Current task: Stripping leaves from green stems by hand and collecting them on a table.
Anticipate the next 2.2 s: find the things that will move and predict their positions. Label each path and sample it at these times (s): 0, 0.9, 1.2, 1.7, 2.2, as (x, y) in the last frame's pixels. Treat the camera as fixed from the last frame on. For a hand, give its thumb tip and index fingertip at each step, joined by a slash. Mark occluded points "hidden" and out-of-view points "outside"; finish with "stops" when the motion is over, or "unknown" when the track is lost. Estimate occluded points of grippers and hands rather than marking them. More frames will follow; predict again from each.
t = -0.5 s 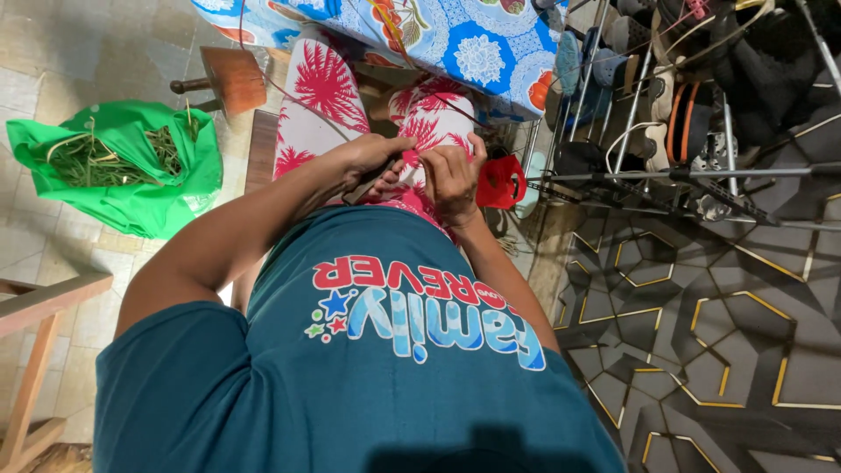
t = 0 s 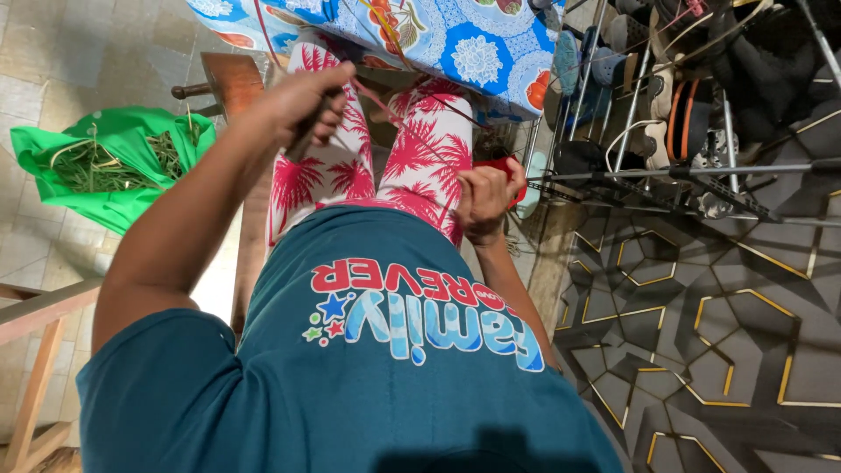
small knife: (313, 121) (430, 137) (427, 131) (397, 100) (435, 129)
long reddish stem: (357, 89) (370, 87) (368, 90) (348, 83) (374, 88)
left hand: (352, 67)/(333, 103) (426, 146)/(400, 178) (423, 139)/(399, 171) (397, 123)/(368, 155) (429, 148)/(397, 170)
right hand: (464, 174)/(465, 173) (425, 158)/(424, 158) (427, 164)/(427, 168) (513, 201)/(517, 200) (426, 160)/(424, 162)

